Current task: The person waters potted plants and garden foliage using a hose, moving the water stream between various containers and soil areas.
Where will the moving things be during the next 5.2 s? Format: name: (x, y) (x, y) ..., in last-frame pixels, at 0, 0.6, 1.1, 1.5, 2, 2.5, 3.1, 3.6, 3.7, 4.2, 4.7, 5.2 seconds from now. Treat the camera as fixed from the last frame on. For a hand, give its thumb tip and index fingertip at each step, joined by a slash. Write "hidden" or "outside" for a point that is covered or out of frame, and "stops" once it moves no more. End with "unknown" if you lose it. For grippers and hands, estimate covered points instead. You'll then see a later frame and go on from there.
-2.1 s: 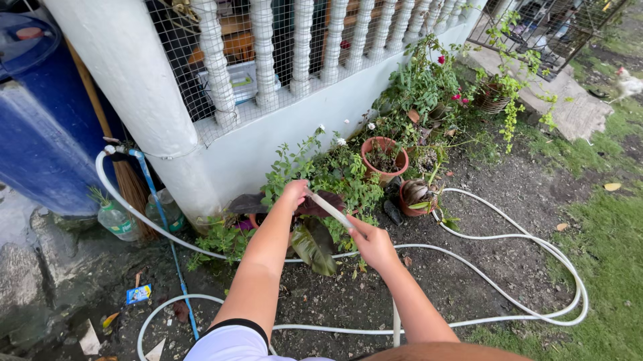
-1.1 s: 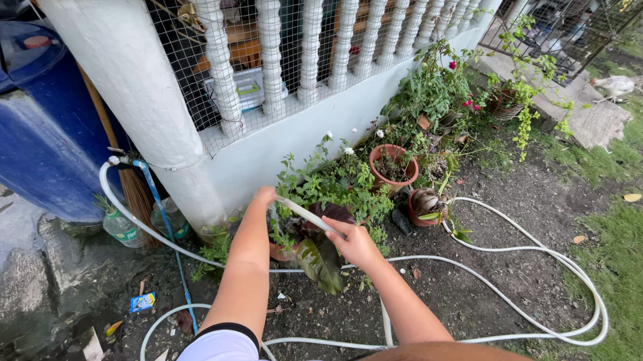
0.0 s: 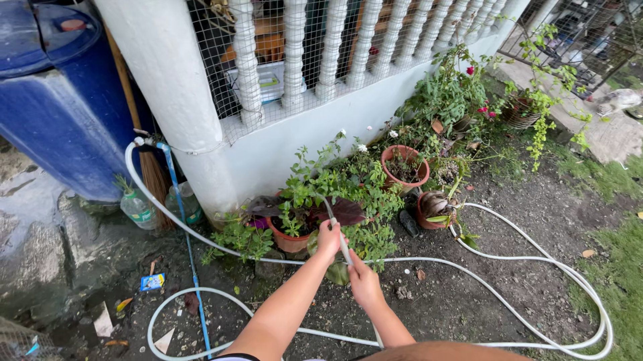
white garden hose: (345, 249) (327, 315) (317, 354) outside outside outside outside outside outside outside outside outside
left hand: (339, 223)/(335, 221) (321, 281)/(316, 274) (305, 318)/(304, 315) (288, 341)/(286, 338) (290, 355)/(287, 352) (302, 354)/(300, 350) (303, 334)/(301, 330) (305, 335)/(304, 330) (301, 341)/(300, 336) (285, 359)/(284, 353) (270, 346)/(271, 337) (229, 343)/(229, 335)
right hand: (351, 267)/(352, 249) (332, 335)/(332, 313) outside/(321, 354) outside outside outside outside outside outside outside outside outside

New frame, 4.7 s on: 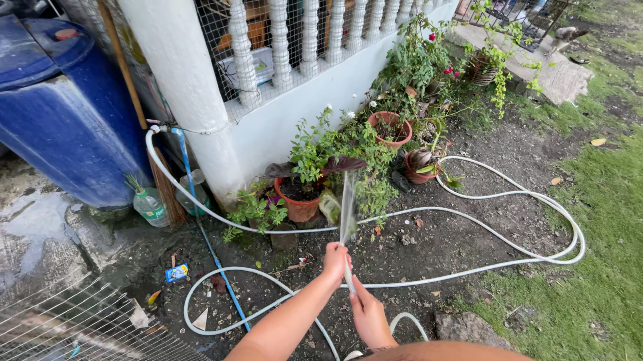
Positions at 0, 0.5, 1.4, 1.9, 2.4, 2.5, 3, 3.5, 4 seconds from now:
white garden hose: (349, 277) (325, 277) (338, 287) (332, 269) (321, 228) (323, 226) (325, 222) (342, 229) (345, 233)
left hand: (345, 248)/(343, 245) (316, 246)/(313, 243) (328, 258)/(327, 256) (324, 244)/(324, 243) (314, 209)/(316, 212) (314, 207)/(317, 210) (317, 206)/(319, 207) (339, 212)/(337, 213) (340, 217)/(338, 218)
right hand: (353, 295)/(356, 278) (331, 292)/(330, 274) (346, 302)/(343, 284) (340, 282)/(337, 264) (328, 234)/(326, 223) (329, 230)/(328, 220) (330, 222)/(330, 213) (346, 228)/(348, 222) (350, 232)/(351, 226)

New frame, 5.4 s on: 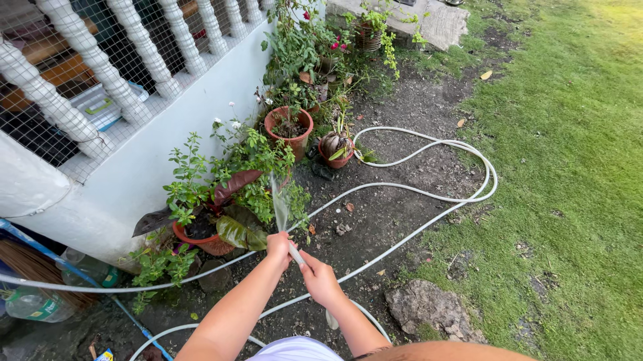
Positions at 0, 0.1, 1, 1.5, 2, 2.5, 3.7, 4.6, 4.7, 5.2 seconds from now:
white garden hose: (296, 256) (296, 255) (295, 251) (292, 248) (300, 237) (311, 207) (336, 178) (343, 120) (343, 113) (336, 103)
left hand: (285, 233)/(287, 235) (285, 233)/(286, 235) (284, 229)/(287, 230) (280, 224)/(281, 224) (289, 214)/(291, 215) (304, 184)/(307, 186) (325, 160)/(326, 162) (332, 112)/(330, 115) (331, 106)/(330, 110) (324, 99)/(323, 104)
right hand: (302, 265)/(302, 251) (302, 265)/(302, 251) (301, 261)/(300, 247) (298, 258)/(297, 245) (305, 249)/(305, 235) (314, 217)/(315, 204) (340, 180)/(337, 171) (345, 117)/(345, 113) (345, 108)/(345, 106) (337, 95)/(337, 95)

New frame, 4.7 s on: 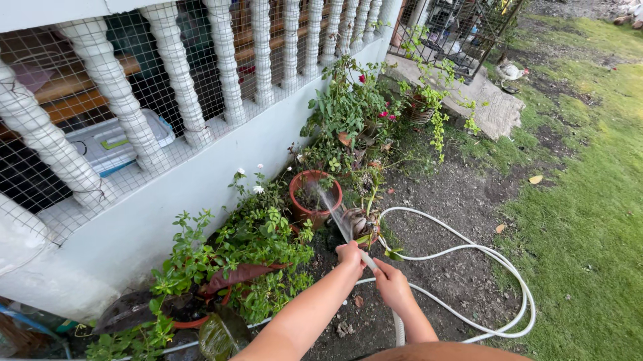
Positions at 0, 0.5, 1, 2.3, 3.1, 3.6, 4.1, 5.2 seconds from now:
white garden hose: (369, 262) (360, 238) (363, 225) (354, 190) (328, 200) (287, 197) (268, 187) (295, 137)
left hand: (354, 240)/(351, 243) (344, 222)/(342, 226) (364, 218)/(372, 225) (333, 153)/(335, 153) (314, 173)/(314, 179) (257, 178)/(258, 185) (232, 181)/(233, 187) (263, 114)/(265, 116)
right hand: (376, 270)/(375, 259) (366, 240)/(364, 234) (370, 236)/(373, 235) (371, 208)/(370, 206) (349, 212)/(347, 212) (313, 199)/(310, 201) (297, 185)/(295, 184) (316, 146)/(311, 148)

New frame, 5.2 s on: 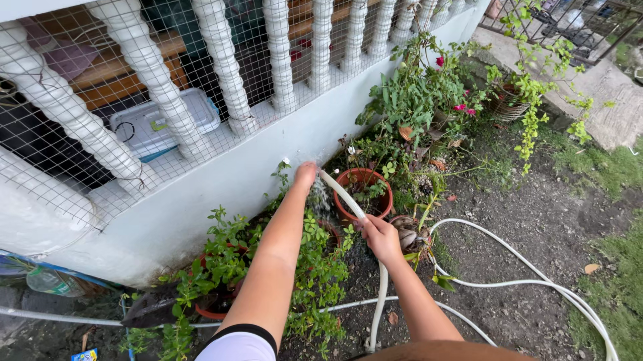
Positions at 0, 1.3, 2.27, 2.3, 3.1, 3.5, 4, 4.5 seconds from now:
white garden hose: (345, 197) (386, 264) (371, 229) (372, 229) (393, 253) (397, 248) (394, 259) (394, 264)
left hand: (314, 161)/(317, 162) (377, 242)/(383, 248) (375, 232)/(384, 238) (375, 233)/(384, 238) (380, 231)/(388, 237) (403, 252)/(406, 255) (402, 264)/(407, 266) (401, 268)/(406, 272)
right hand: (365, 221)/(358, 219) (369, 198)/(365, 196) (345, 188)/(346, 195) (345, 188)/(345, 195) (377, 218)/(371, 222) (383, 221)/(377, 209) (372, 243)/(366, 228) (371, 250)/(368, 242)

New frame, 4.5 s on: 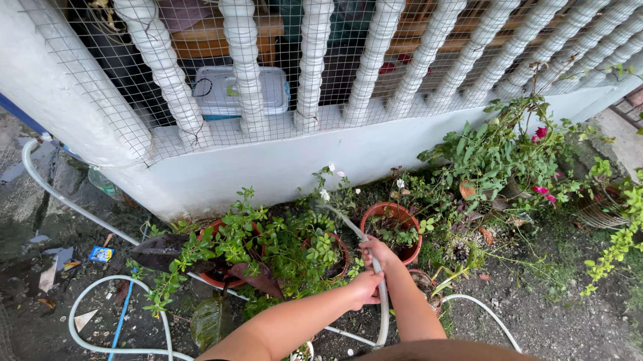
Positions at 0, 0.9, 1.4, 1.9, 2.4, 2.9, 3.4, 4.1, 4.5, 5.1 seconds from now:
white garden hose: (377, 267) (379, 270) (377, 272) (377, 275) (396, 306) (412, 321) (405, 320) (402, 326) (421, 308) (410, 325)
left hand: (382, 274)/(386, 279) (384, 275)/(388, 282) (382, 277)/(387, 282) (380, 276)/(385, 286) (397, 310)/(399, 322) (412, 326)/(410, 339) (406, 325)/(403, 337) (403, 332)/(400, 343) (421, 316)/(416, 325) (410, 334)/(406, 343)
right hand: (359, 244)/(360, 235) (363, 247)/(366, 245) (359, 248)/(363, 239) (362, 243)/(362, 232) (395, 267)/(404, 250) (421, 285)/(430, 270) (410, 284)/(415, 276) (403, 291)/(409, 286) (428, 276)/(434, 268) (417, 292)/(421, 287)

